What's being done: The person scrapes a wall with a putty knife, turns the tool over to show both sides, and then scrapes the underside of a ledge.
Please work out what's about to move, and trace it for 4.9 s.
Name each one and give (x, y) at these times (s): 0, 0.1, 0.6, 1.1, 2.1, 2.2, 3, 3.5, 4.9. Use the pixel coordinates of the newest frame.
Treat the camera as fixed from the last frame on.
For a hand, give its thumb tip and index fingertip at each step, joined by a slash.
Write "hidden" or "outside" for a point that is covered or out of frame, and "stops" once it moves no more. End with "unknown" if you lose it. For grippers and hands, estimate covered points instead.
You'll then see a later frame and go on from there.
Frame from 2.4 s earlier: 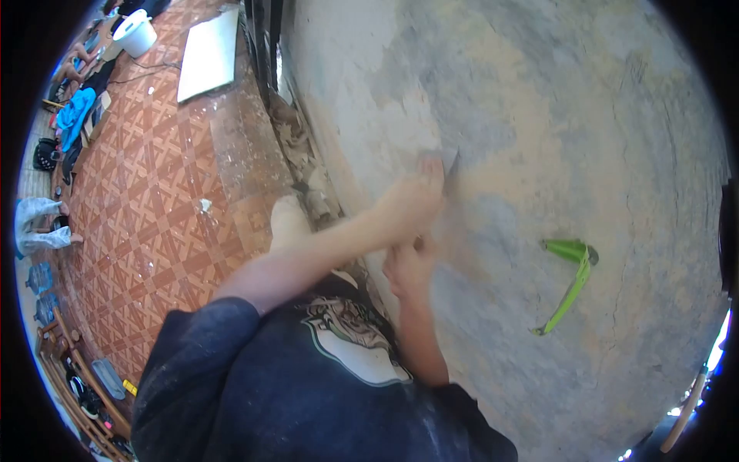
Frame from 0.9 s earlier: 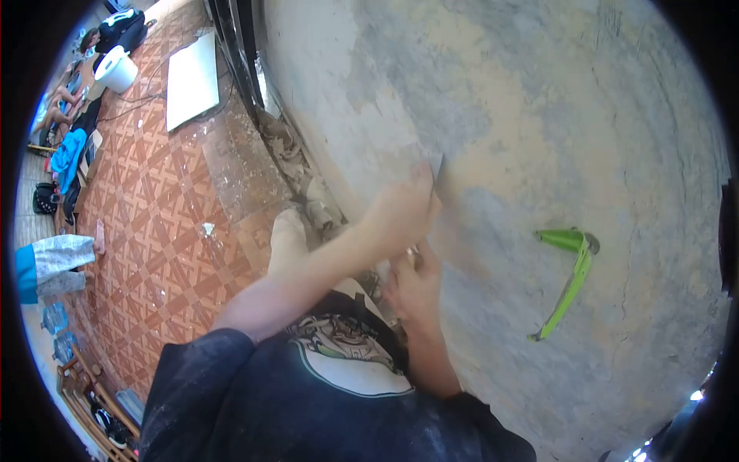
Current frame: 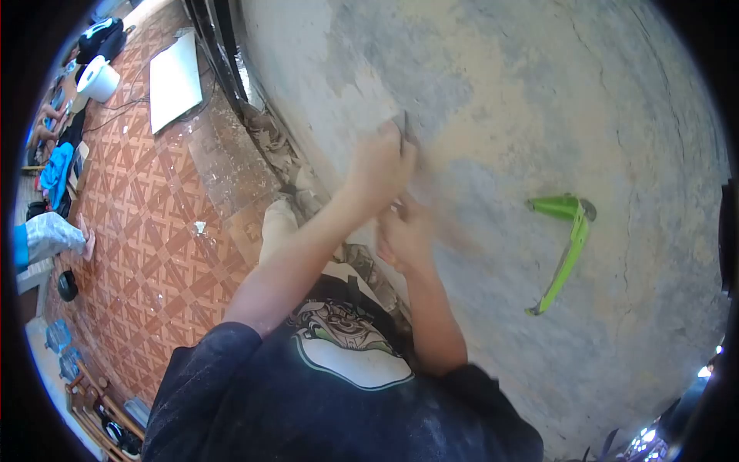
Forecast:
putty knife with wooden handle: (401, 139) (395, 135) (369, 170) (373, 143) (350, 103) (366, 134) (387, 243) hidden (174, 245)
left hand: (410, 155)/(395, 140) (401, 150)/(387, 140) (378, 155)/(371, 141) (382, 146)/(362, 113) (371, 114)/(340, 82) (385, 153)/(355, 118) (386, 250)/(381, 237) (312, 238)/(314, 236) (182, 214)/(186, 242)
right hand: (378, 206)/(377, 186) (372, 206)/(373, 182) (365, 223)/(375, 195) (374, 188)/(363, 183) (343, 171)/(346, 160) (355, 185)/(363, 172) (387, 272)/(387, 267) (367, 221)/(369, 224) (207, 304)/(210, 271)

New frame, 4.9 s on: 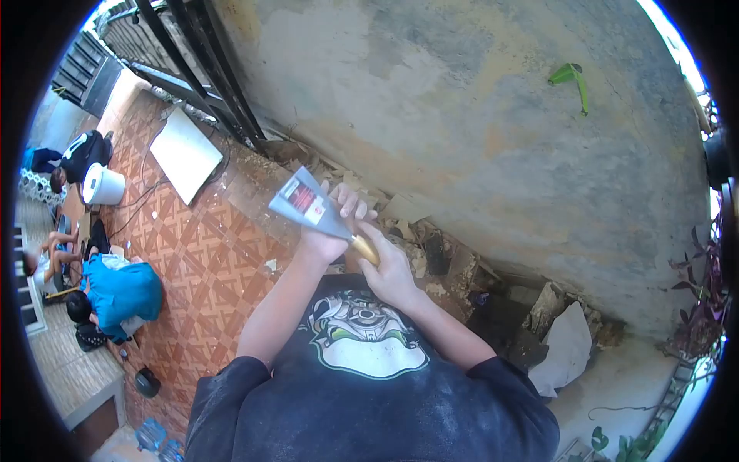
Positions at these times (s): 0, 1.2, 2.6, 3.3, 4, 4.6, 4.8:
putty knife with wooden handle: (320, 214) (353, 227) (379, 196) (527, 43) (524, 24) (530, 18) (526, 15)
left hand: (323, 182)/(339, 200) (312, 193)/(357, 185) (335, 150)/(385, 152) (564, 109)/(551, 96) (546, 45)/(544, 36) (559, 37)/(559, 31) (558, 36)/(554, 27)
right hand: (364, 259)/(362, 224) (381, 249)/(378, 226) (376, 247)/(372, 245) (514, 102)/(495, 113) (519, 57)/(493, 70) (533, 53)/(511, 70) (532, 52)/(510, 69)

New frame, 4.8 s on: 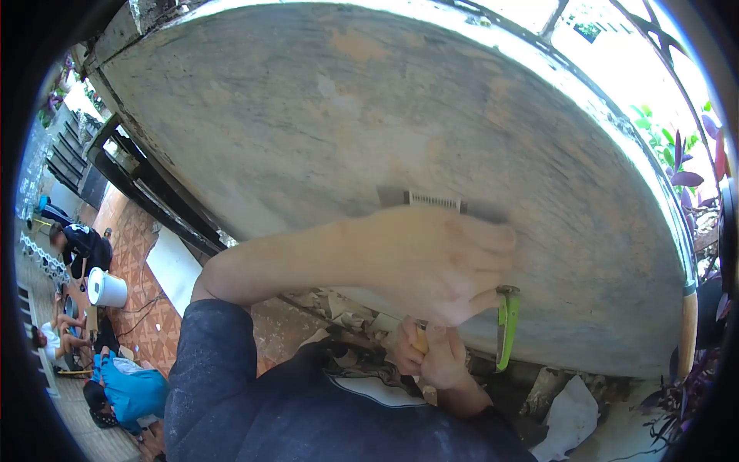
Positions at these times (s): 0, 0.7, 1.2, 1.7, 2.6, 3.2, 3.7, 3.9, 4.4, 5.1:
putty knife with wooden handle: (435, 243) (424, 233) (425, 234) (415, 238) (432, 241) (446, 249) (456, 256) (465, 245) (465, 242) (478, 246)
left hand: (473, 292)/(466, 282) (469, 287)/(457, 276) (467, 290)/(452, 276) (460, 286)/(446, 273) (454, 289)/(459, 275) (447, 298)/(465, 284) (478, 302)/(481, 290) (484, 304)/(480, 290) (480, 302)/(476, 285) (499, 308)/(486, 286)
right hand: (436, 313)/(408, 337) (418, 303)/(395, 325) (412, 302)/(386, 324) (397, 305)/(379, 323) (424, 301)/(391, 322) (427, 307)/(394, 334) (439, 319)/(410, 343) (444, 319)/(415, 343) (443, 317)/(412, 345) (467, 312)/(422, 343)

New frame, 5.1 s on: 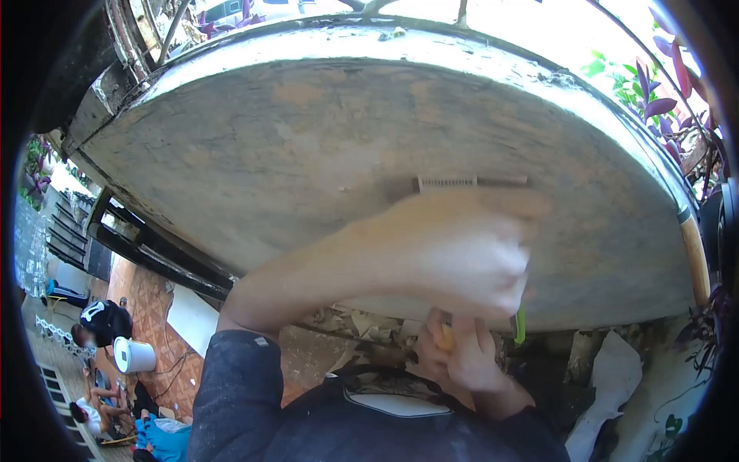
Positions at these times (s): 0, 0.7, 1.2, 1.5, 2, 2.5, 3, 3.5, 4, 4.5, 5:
putty knife with wooden handle: (462, 233) (446, 222) (441, 194) (426, 261) (425, 245) (407, 251) (395, 240) (381, 224) (394, 222) (406, 235) (405, 240)
left hand: (496, 285)/(474, 268) (491, 280)/(464, 271) (495, 272)/(460, 258) (486, 280)/(457, 266) (483, 275)/(453, 270) (470, 278)/(434, 274) (456, 270)/(422, 271) (451, 258)/(411, 259) (447, 257)/(412, 261) (466, 258)/(430, 263) (465, 267)/(424, 270)
right hand: (467, 296)/(434, 335) (447, 306)/(421, 343) (443, 290)/(406, 326) (422, 312)/(400, 341) (418, 305)/(406, 329) (404, 310)/(392, 331) (398, 301)/(384, 326) (383, 296)/(371, 320) (395, 290)/(377, 319) (403, 296)/(388, 323) (409, 293)/(388, 324)

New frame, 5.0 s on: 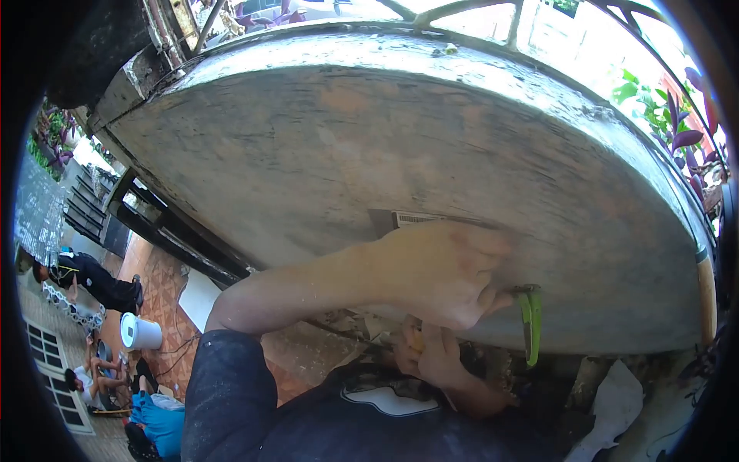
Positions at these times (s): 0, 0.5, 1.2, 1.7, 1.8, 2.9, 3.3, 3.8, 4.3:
putty knife with wooden handle: (434, 254) (421, 225) (433, 224) (425, 218) (434, 219) (434, 268) (414, 273) (409, 266) (421, 265)
left hand: (491, 288)/(451, 287) (495, 262)/(448, 269) (508, 258)/(453, 261) (502, 275)/(468, 247) (506, 276)/(468, 250) (466, 283)/(453, 268) (460, 283)/(444, 268) (454, 268)/(444, 253) (453, 269)/(452, 262)
right hand: (431, 306)/(407, 335) (411, 299)/(398, 330) (422, 308)/(412, 332) (434, 315)/(411, 331) (454, 325)/(419, 324) (433, 334)/(423, 285) (415, 326)/(398, 299) (410, 308)/(398, 268) (421, 319)/(410, 280)

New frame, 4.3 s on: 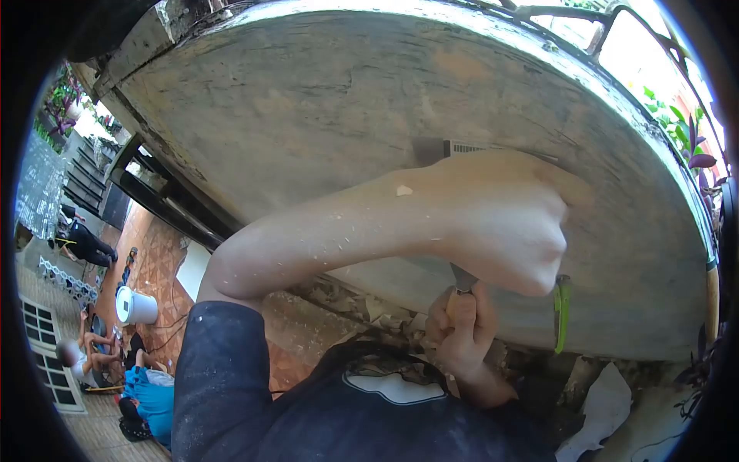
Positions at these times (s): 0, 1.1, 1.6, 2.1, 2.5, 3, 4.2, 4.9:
putty knife with wooden handle: (476, 245) (485, 269) (484, 261) (492, 247) (488, 272) (495, 273) (487, 262) (495, 266)
left hand: (511, 251)/(511, 244) (542, 279)/(515, 262) (543, 263)/(514, 257) (545, 256)/(523, 252) (554, 273)/(518, 258) (564, 281)/(529, 264) (565, 279)/(532, 259) (579, 284)/(551, 262)
right hand: (470, 300)/(456, 260) (473, 309)/(458, 301) (473, 305)/(453, 294) (474, 306)/(456, 293) (476, 309)/(459, 290) (483, 317)/(464, 308) (469, 303)/(450, 306) (482, 302)/(470, 267)

